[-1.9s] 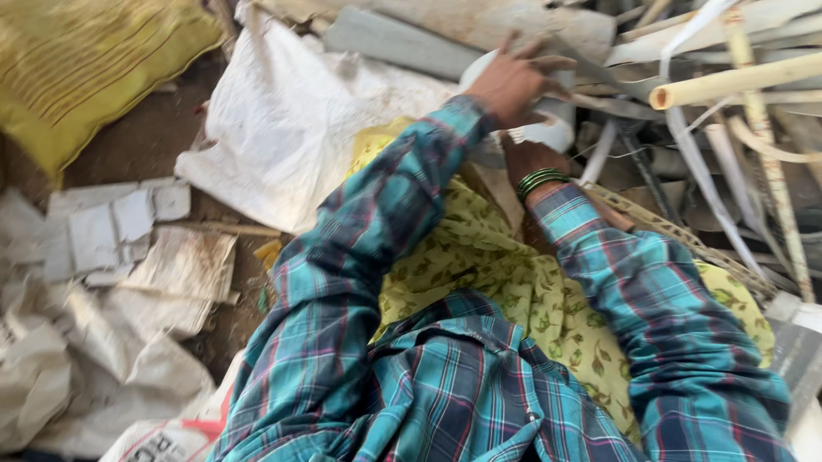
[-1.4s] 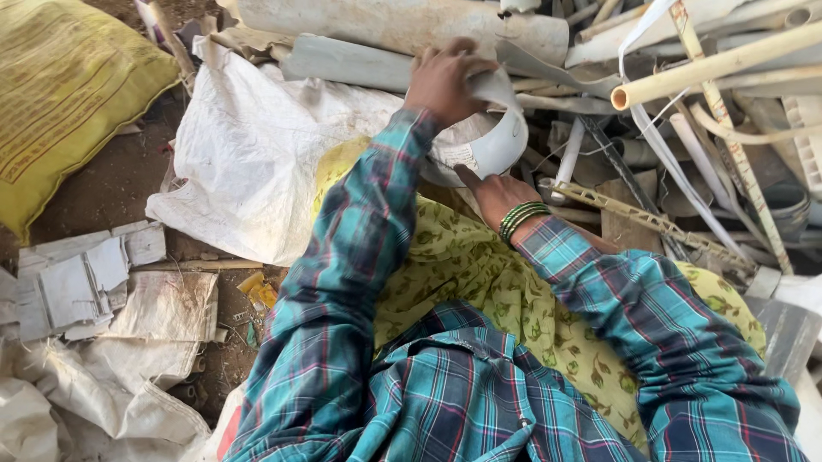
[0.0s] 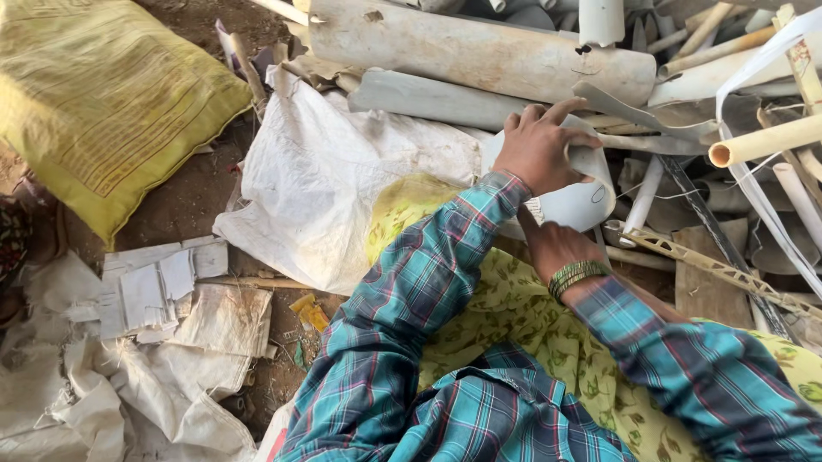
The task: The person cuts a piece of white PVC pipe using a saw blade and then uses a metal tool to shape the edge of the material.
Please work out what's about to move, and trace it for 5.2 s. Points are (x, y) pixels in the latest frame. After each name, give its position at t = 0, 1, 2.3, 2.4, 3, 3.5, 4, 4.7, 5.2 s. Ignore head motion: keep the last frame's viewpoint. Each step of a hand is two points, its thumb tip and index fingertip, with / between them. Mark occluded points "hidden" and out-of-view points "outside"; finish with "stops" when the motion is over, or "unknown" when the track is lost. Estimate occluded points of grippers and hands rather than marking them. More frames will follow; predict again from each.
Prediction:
short wide white PVC pipe ring: (559, 173) (563, 175) (576, 181) (578, 185) (565, 176) (566, 169) (553, 161) (557, 167) (558, 174)
metal blade tool with long wooden handle: (601, 267) (608, 294) (599, 282) (611, 305) (595, 286) (583, 274) (581, 251) (592, 246) (618, 275)
left hand: (581, 187)/(595, 149) (581, 187)/(593, 150) (586, 179)/(594, 143) (586, 186)/(595, 149) (575, 181)/(587, 144) (572, 175)/(580, 135) (559, 153)/(563, 116) (564, 151)/(559, 117) (566, 156)/(565, 122)
right hand: (537, 236)/(524, 202) (555, 255)/(537, 218) (548, 250)/(536, 219) (555, 265)/(543, 237) (541, 244)/(530, 210) (537, 240)/(528, 203) (537, 232)/(534, 212) (543, 224)/(538, 207) (552, 235)/(546, 224)

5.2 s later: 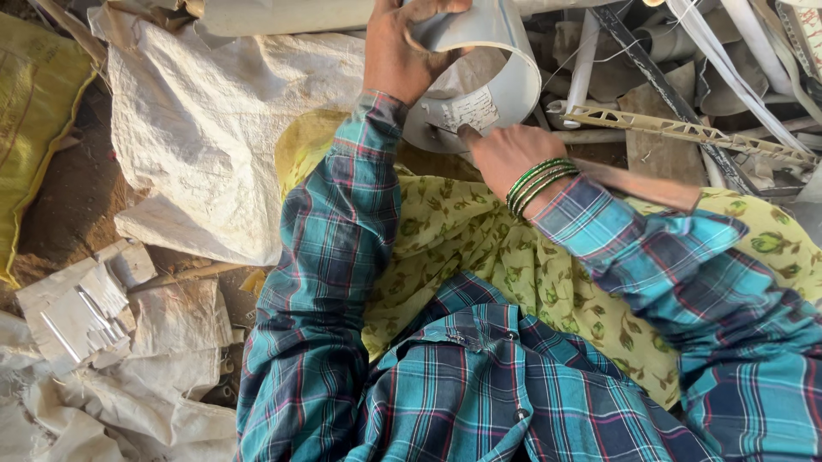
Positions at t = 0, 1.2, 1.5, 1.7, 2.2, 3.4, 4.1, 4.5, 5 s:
short wide white PVC pipe ring: (470, 71) (468, 56) (472, 60) (475, 62) (472, 66) (451, 38) (422, 48) (445, 39) (447, 31)
metal blade tool with long wooden handle: (565, 167) (547, 168) (530, 148) (542, 163) (552, 171) (552, 163) (535, 156) (530, 170) (532, 166)
left hand: (475, 45)/outside (475, 36)/outside (478, 39)/outside (479, 49)/(466, 1) (484, 46)/outside (476, 31)/outside (432, 66)/outside (454, 35)/outside (449, 26)/outside
right hand: (488, 143)/(480, 130) (478, 144)/(460, 118) (473, 137)/(465, 121) (479, 142)/(462, 114) (478, 140)/(460, 115) (511, 156)/(476, 119) (494, 143)/(470, 118) (492, 164)/(453, 121) (477, 153)/(446, 113)

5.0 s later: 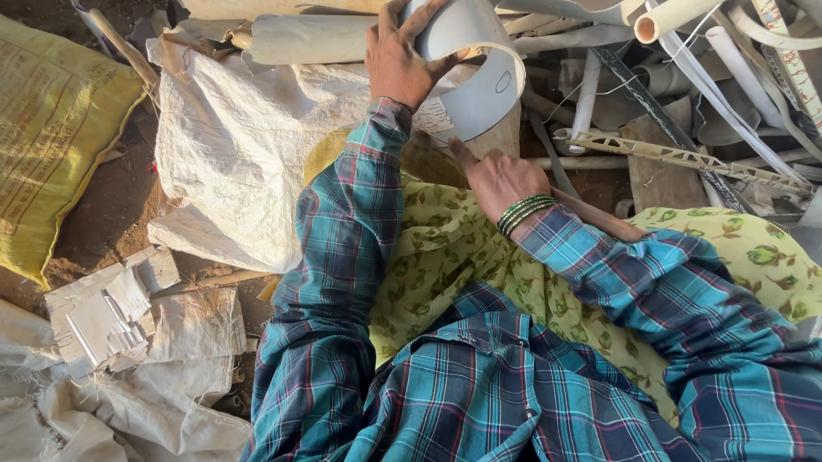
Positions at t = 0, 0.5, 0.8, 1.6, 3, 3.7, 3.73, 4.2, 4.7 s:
metal blade tool with long wooden handle: (539, 189) (534, 186) (534, 190) (526, 172) (538, 180) (535, 186) (534, 185) (526, 179) (521, 173)
left hand: (464, 62)/outside (462, 65)/(433, 9) (470, 72)/(452, 16) (468, 59)/(440, 5) (469, 65)/(451, 11) (462, 58)/(437, 6) (462, 58)/(437, 7) (463, 61)/(440, 10) (467, 67)/(454, 10)
right hand: (487, 175)/(459, 138) (481, 170)/(458, 134) (483, 178)/(452, 138) (474, 161)/(451, 120) (484, 169)/(453, 132) (481, 168)/(453, 130) (480, 165)/(452, 127) (474, 161)/(448, 122) (474, 162)/(448, 123)

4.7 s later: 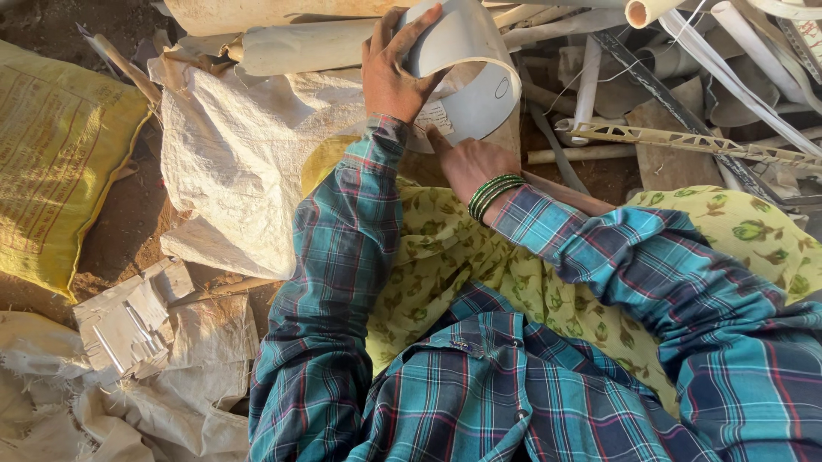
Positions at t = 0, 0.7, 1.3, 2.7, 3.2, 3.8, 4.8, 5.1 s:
short wide white PVC pipe ring: (457, 72) (458, 70) (458, 70) (474, 70) (465, 67) (464, 62) (471, 61) (476, 65)
metal blade tool with long wooden handle: (516, 173) (520, 173) (526, 177) (547, 189) (546, 184) (560, 198) (543, 166) (550, 173)
left hand: (453, 68)/(435, 10) (450, 62)/(421, 11) (451, 65)/(424, 8) (476, 49)/outside (469, 58)/outside (469, 55)/outside (480, 56)/outside (491, 63)/(467, 3)
right hand: (467, 165)/(439, 126) (463, 156)/(435, 118) (468, 162)/(438, 126) (492, 171)/(464, 133) (490, 171)/(461, 132) (492, 167)/(462, 135) (494, 146)/(470, 114) (496, 156)/(468, 126)

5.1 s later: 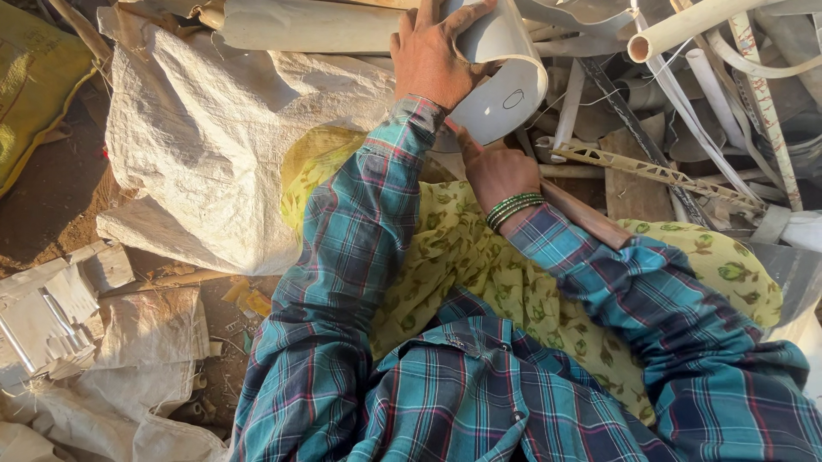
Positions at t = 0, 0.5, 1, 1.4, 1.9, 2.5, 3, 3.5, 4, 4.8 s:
metal blade tool with long wooden handle: (537, 184) (537, 171) (545, 187) (541, 187) (558, 207) (533, 175) (552, 181) (538, 180) (521, 183) (564, 170)
left hand: (499, 70)/(487, 6) (495, 67)/(490, 2) (492, 68)/(490, 2) (497, 69)/(492, 4) (490, 64)/(482, 1) (493, 66)/(487, 3) (496, 66)/outside (501, 64)/outside (504, 75)/(492, 3) (486, 57)/outside
right hand: (488, 161)/(464, 128) (488, 148)/(462, 110) (493, 172)/(469, 127) (493, 173)/(468, 130) (499, 173)/(473, 137) (492, 154)/(468, 117) (522, 163)/(497, 117) (500, 163)/(480, 116) (476, 157)/(458, 108) (535, 163)/(504, 127)

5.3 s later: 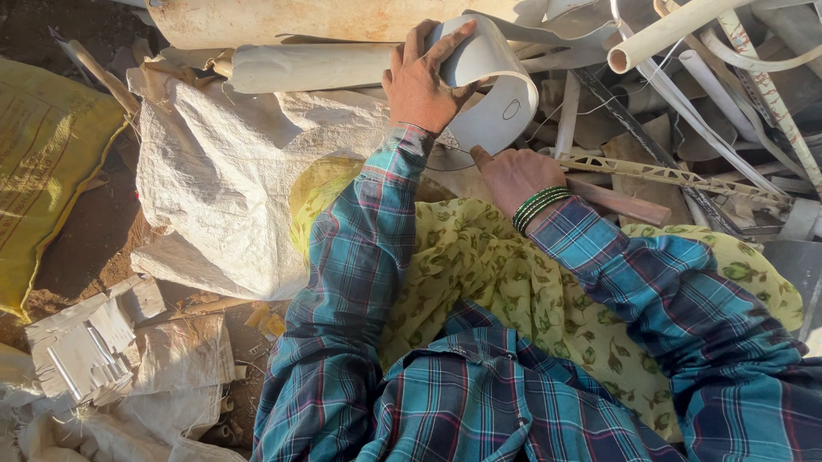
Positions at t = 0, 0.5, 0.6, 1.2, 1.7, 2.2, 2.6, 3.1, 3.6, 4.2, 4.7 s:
short wide white PVC pipe ring: (475, 90) (476, 96) (474, 87) (480, 87) (480, 88) (478, 93) (472, 109) (478, 109) stops
metal blade tool with long wooden handle: (555, 181) (552, 211) (540, 194) (561, 206) (558, 194) (550, 194) (536, 199) (551, 218) (529, 205) (540, 217) (533, 218)
left hand: (481, 92)/(467, 29) (494, 100)/(481, 33) (490, 92)/(474, 25) (493, 84)/(474, 20) (502, 93)/(490, 25) (507, 111)/(502, 44) (487, 107)/(476, 47) (493, 110)/(486, 54) (493, 108)/(487, 57) (492, 104)/(484, 52) (496, 119)/(493, 64)
right hand: (494, 179)/(475, 150) (495, 185)/(474, 155) (492, 178)/(470, 147) (494, 176)/(483, 154) (495, 175)/(493, 158) (495, 183)/(480, 155) (486, 189)/(469, 161) (479, 185)/(471, 164) (488, 193)/(469, 160) (482, 192)/(467, 165) (488, 207)/(469, 174)

